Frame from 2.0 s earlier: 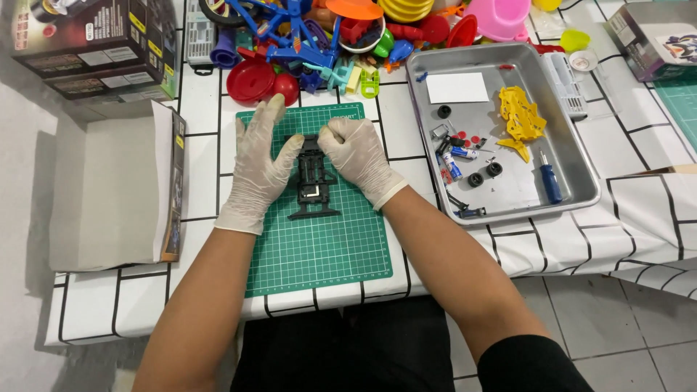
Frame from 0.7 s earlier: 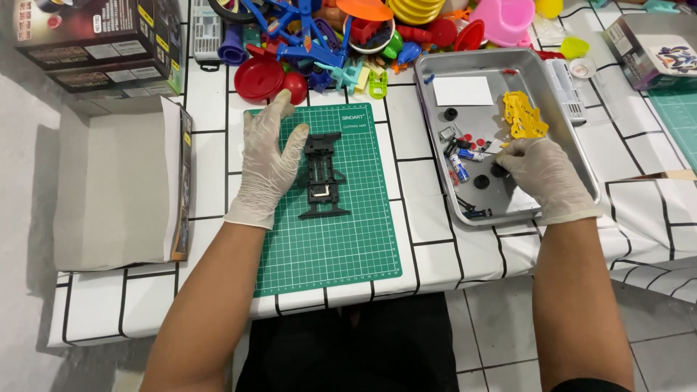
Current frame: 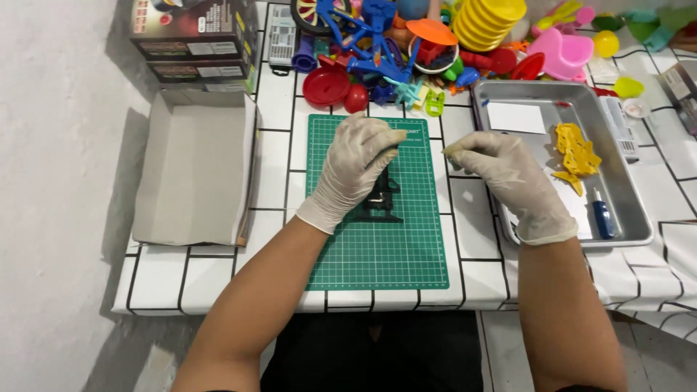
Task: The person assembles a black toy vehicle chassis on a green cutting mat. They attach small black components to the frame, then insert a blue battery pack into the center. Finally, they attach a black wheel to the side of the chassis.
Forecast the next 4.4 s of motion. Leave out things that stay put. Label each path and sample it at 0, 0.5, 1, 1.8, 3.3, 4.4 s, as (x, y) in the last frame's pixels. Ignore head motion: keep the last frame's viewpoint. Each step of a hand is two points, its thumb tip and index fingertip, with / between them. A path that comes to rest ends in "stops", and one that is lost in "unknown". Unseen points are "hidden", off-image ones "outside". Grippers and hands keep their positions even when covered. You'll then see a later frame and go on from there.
left hand: (402, 156)/(405, 134) (391, 147)/(396, 132) (388, 143)/(388, 134) (382, 139)/(381, 135) (371, 157)/(370, 148) (372, 159)/(368, 147)
right hand: (453, 154)/(449, 154) (391, 145)/(391, 146) (393, 140)/(386, 141) (379, 142)/(382, 135) (368, 191)/(365, 185) (370, 194)/(371, 189)

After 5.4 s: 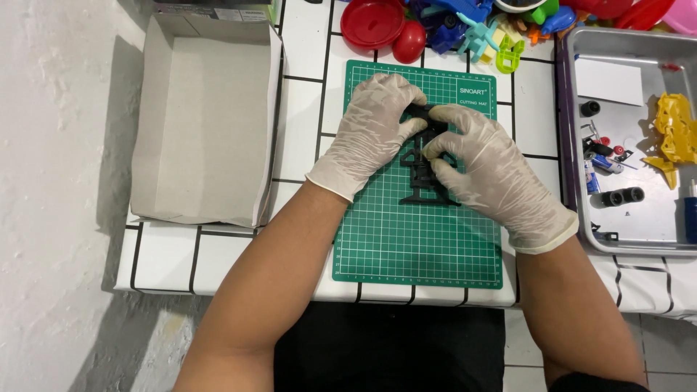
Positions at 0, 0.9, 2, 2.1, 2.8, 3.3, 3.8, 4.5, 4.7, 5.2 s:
right hand: (437, 161)/(435, 160) (427, 168)/(425, 158) (425, 169)/(424, 159) (425, 167)/(422, 157) (446, 172)/(422, 167) (450, 173)/(427, 159) (452, 175)/(427, 165) (452, 174)/(426, 159) (451, 179)/(425, 164) (483, 123)/(458, 110)

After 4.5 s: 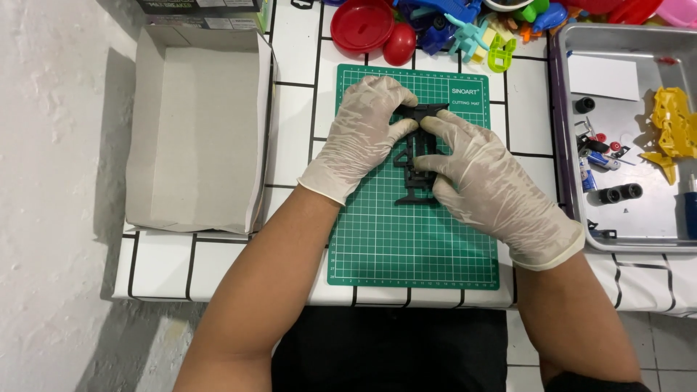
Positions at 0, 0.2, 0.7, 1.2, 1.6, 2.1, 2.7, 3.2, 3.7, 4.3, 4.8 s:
black toy car chassis: (420, 154) (421, 153) (423, 154) (424, 154) (422, 155) (426, 157) (431, 161) stops
left hand: (414, 125)/(414, 101) (415, 125)/(415, 102) (418, 127)/(416, 107) (414, 115)/(418, 104) (418, 131)/(428, 104) (421, 123)/(434, 101) (428, 112)/(441, 83) (428, 115)/(433, 93) (431, 119)/(434, 98) (600, 135)/(607, 119) (589, 125)/(595, 115)
right hand: (443, 176)/(417, 162) (443, 181)/(416, 166) (474, 124)/(447, 112) (470, 116)/(445, 96) (442, 124)/(435, 106) (453, 110)/(448, 98) (492, 100)/(487, 91) (496, 105)/(491, 92) (522, 126)/(519, 112) (592, 207)/(587, 196) (584, 205)/(580, 195)

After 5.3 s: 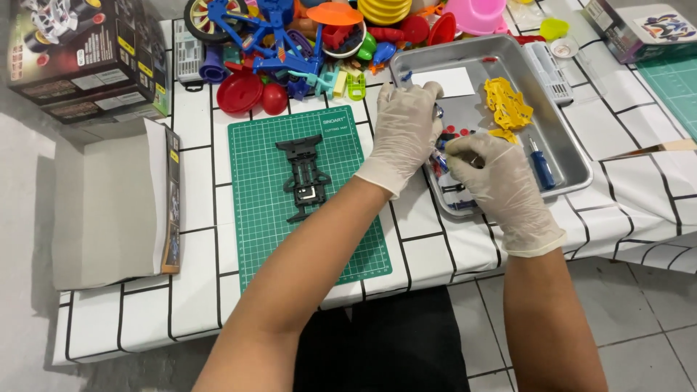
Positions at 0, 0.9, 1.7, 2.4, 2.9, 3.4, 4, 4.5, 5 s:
small silver motor with blue end: (438, 111) (305, 161) (320, 161) (336, 158) (334, 162) (333, 163) (334, 165) stops
left hand: (433, 120)/(438, 96) (312, 167)/(304, 138) (317, 163)/(306, 133) (321, 190)/(316, 144) (312, 191)/(310, 148) (334, 176)/(329, 154) (339, 176)/(330, 164) stops
right hand: (449, 161)/(444, 148) (336, 170)/(320, 149) (321, 170)/(325, 150) (334, 163)/(335, 145) (331, 171)/(329, 154) (331, 171)/(327, 154) (337, 170)/(328, 151) (331, 160)/(336, 156) (332, 159)/(339, 155)

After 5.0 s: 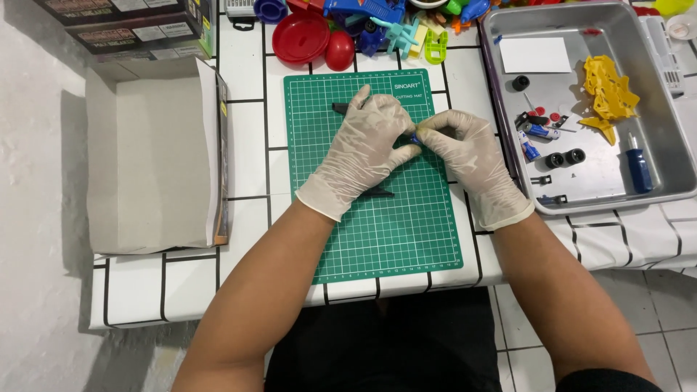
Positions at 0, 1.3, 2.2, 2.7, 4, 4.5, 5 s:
small silver motor with blue end: (414, 137) (409, 141) (411, 142) (415, 134) (357, 115) (374, 126) (360, 155)
left hand: (417, 149)/(409, 134) (417, 149)/(403, 140) (416, 150)/(405, 141) (418, 146)/(408, 133) (369, 125)/(363, 99) (360, 130)/(363, 86) (344, 130)/(345, 90)
right hand: (410, 132)/(417, 128) (404, 133)/(413, 133) (405, 136)/(415, 137) (440, 95)/(419, 111) (373, 116)/(364, 108) (387, 129)/(377, 121) (366, 165)/(357, 149)

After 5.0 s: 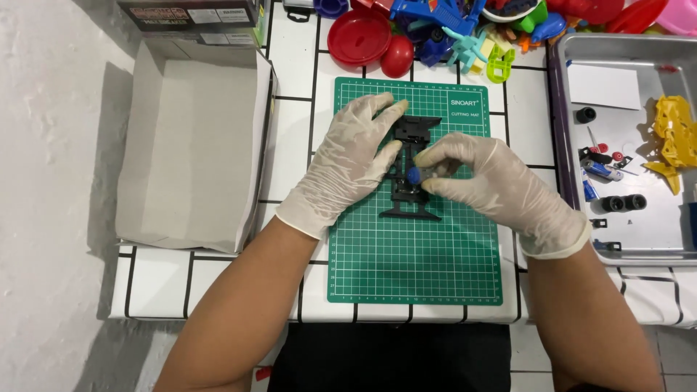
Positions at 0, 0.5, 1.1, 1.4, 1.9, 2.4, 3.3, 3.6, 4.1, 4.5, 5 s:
small silver motor with blue end: (417, 175) (413, 184) (409, 183) (408, 182) (405, 182) (402, 184) stops
left hand: (398, 144)/(407, 102) (404, 151)/(406, 98) (406, 151)/(406, 100) (405, 150)/(407, 101) (404, 157)/(407, 109) (401, 160)/(414, 111) stops
right hand: (422, 186)/(415, 168) (414, 192)/(407, 172) (414, 192)/(411, 174) (414, 190)/(410, 180) (414, 190)/(412, 187) (411, 189)/(402, 178) (408, 190)/(405, 178) (408, 191)/(406, 182) (407, 192)/(402, 185) (413, 190)/(402, 182) (422, 188)/(402, 181)

